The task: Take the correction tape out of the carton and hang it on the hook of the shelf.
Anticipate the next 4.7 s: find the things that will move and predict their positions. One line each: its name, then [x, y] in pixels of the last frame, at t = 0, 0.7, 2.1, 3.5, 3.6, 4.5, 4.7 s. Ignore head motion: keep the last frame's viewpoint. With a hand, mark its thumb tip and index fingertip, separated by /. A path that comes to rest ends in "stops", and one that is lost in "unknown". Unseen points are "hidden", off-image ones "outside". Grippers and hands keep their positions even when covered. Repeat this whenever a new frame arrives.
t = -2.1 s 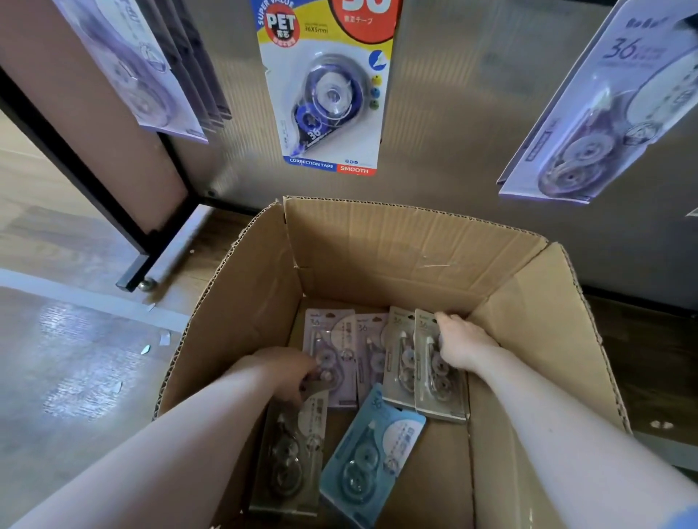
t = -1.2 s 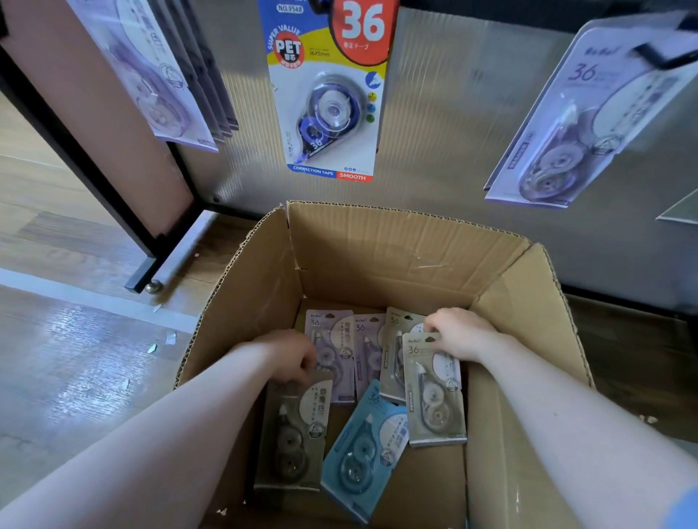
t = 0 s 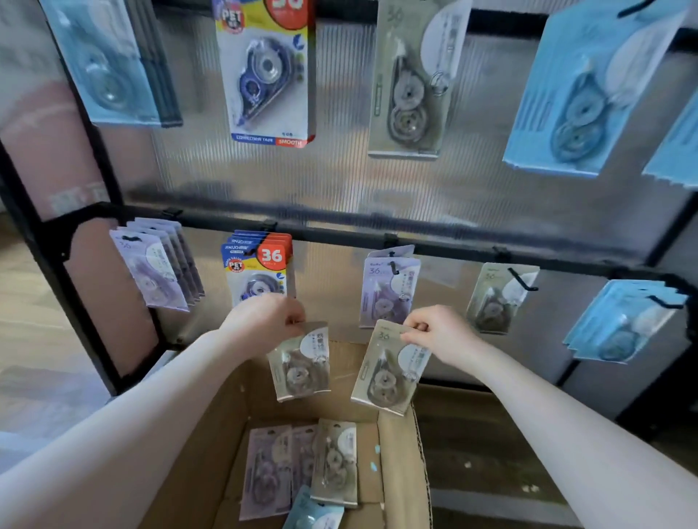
olive-green correction tape pack: [300, 363] [386, 333] [405, 332] [509, 330] [509, 330] [497, 320] [502, 318]
olive-green correction tape pack: [392, 368] [524, 344] [501, 303] hidden hidden hidden hidden
left hand: [307, 321]/[301, 321] [412, 289]/[394, 293] [425, 288]/[421, 294] [535, 281]/[537, 283] [535, 278]/[537, 280] [524, 271]/[530, 268] [510, 289]/[513, 278]
right hand: [399, 335]/[402, 341] [527, 308]/[529, 313] [524, 270]/[508, 266] [636, 301]/[620, 280] [637, 302]/[620, 282] [634, 314]/[618, 293] [625, 319]/[610, 296]

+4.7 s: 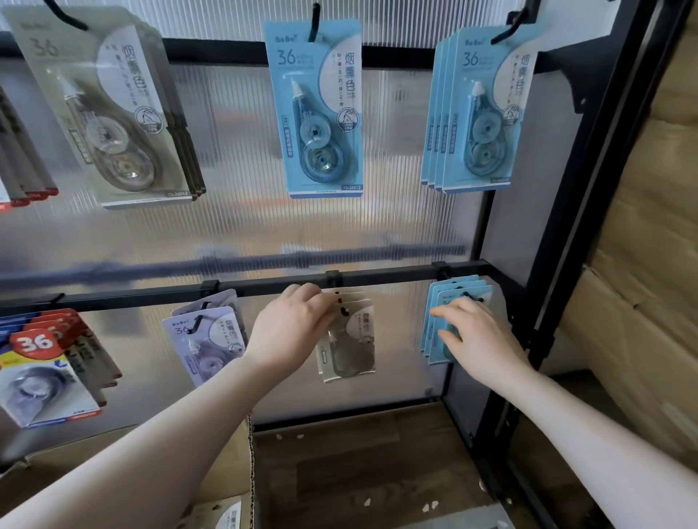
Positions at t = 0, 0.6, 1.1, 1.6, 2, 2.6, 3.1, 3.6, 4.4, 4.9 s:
olive-green correction tape pack: [216, 516] [216, 516] [216, 516] [216, 516] [216, 516] [216, 516] outside outside outside [191, 489]
left hand: [329, 317]/[331, 305] [216, 406]/[217, 376] [107, 499]/[115, 467] outside/[110, 481] outside/[109, 496] outside outside outside [73, 528]/[79, 525] [61, 486]/[41, 502]
right hand: [440, 321]/[428, 300] [352, 368]/[350, 340] [243, 419]/[247, 388] [205, 454]/[213, 429] [207, 482]/[219, 461] [213, 521]/[229, 505] outside/[226, 503] outside [196, 496]/[193, 505] [201, 441]/[197, 455]

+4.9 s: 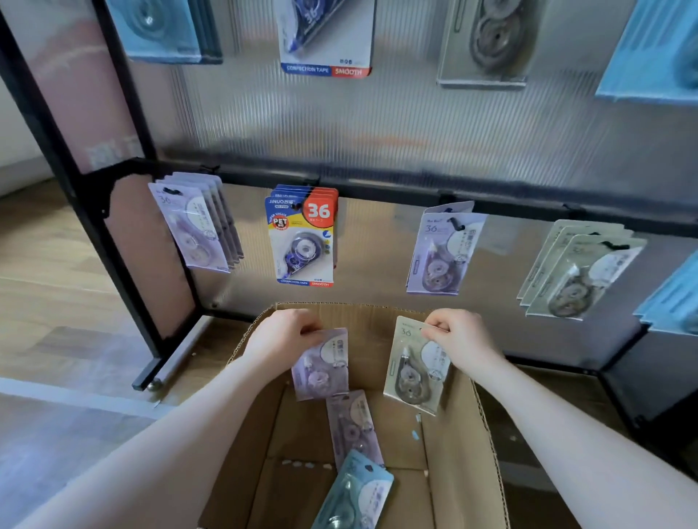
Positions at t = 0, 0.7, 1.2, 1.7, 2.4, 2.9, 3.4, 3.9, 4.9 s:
olive-green correction tape pack: [417, 365] [513, 311] [597, 310] [605, 288] [586, 292] [569, 283] [569, 281] [584, 276] [584, 276]
lavender correction tape pack: [321, 364] [414, 287] [483, 264] [464, 263] [455, 260] [453, 256] stops
left hand: [324, 329]/[314, 336] [418, 245]/[414, 246] [492, 219]/[488, 223] [476, 214]/[470, 220] [455, 211]/[456, 215] [452, 217]/[455, 215] [413, 245]/[422, 214] [357, 294]/[359, 261] [353, 373]/[348, 343]
right hand: [424, 331]/[427, 340] [542, 259]/[543, 268] [624, 262]/[622, 267] [644, 239]/[632, 239] [626, 237]/[600, 232] [617, 232]/[596, 227] [628, 255]/[597, 222] [512, 306]/[495, 274] [435, 347]/[430, 323]

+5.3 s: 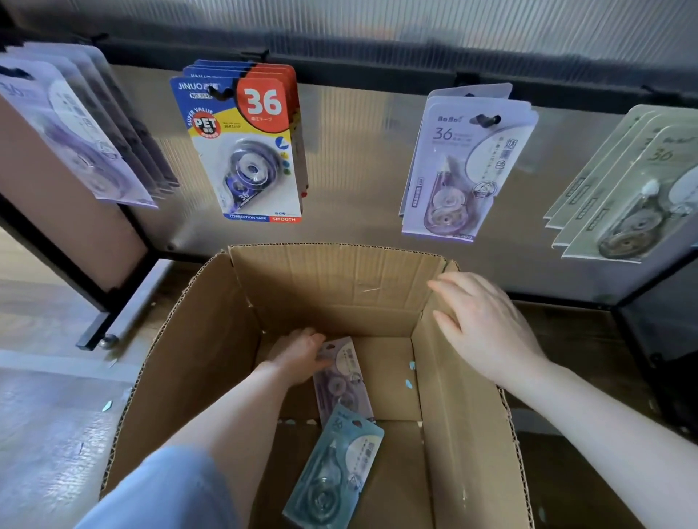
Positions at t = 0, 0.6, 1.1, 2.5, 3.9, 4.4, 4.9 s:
lavender correction tape pack: [342, 381] [340, 387] [334, 380] [272, 343] [272, 330] [321, 254] outside
light blue correction tape pack: [334, 470] [334, 470] [334, 470] [333, 479] [377, 369] [519, 221] hidden
left hand: [333, 356]/[326, 330] [334, 375]/[318, 346] [322, 344]/[315, 346] [279, 313]/[271, 314] [277, 292]/[266, 301] [319, 228]/[300, 241] outside/[591, 12]
right hand: [441, 317]/[434, 288] [444, 319]/[437, 290] [447, 328]/[443, 304] [360, 424]/[364, 396] [389, 336]/[391, 337] [483, 235]/[475, 243] outside

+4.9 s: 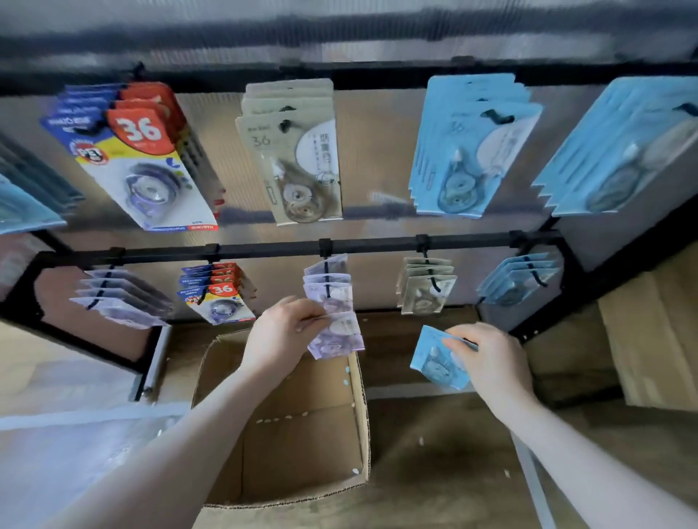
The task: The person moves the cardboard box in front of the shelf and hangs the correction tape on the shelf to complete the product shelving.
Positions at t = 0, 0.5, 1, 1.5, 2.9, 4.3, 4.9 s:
lavender correction tape pack: [335, 335] [355, 314] [339, 305] [335, 303] [344, 300] stops
light blue correction tape pack: [443, 358] [491, 343] [440, 323] [444, 330] [578, 303] [549, 296] [535, 287]
left hand: [326, 316]/[323, 315] [349, 297]/[349, 300] [332, 291]/[333, 289] [315, 293]/[329, 283] [436, 318]/[418, 318] [419, 348]/[413, 342] [412, 358]/[411, 349]
right hand: [448, 337]/[446, 333] [495, 329]/[486, 330] [452, 312]/[446, 309] [454, 318]/[448, 319] [583, 286]/[574, 289] [556, 292]/[537, 277] [551, 281]/[530, 271]

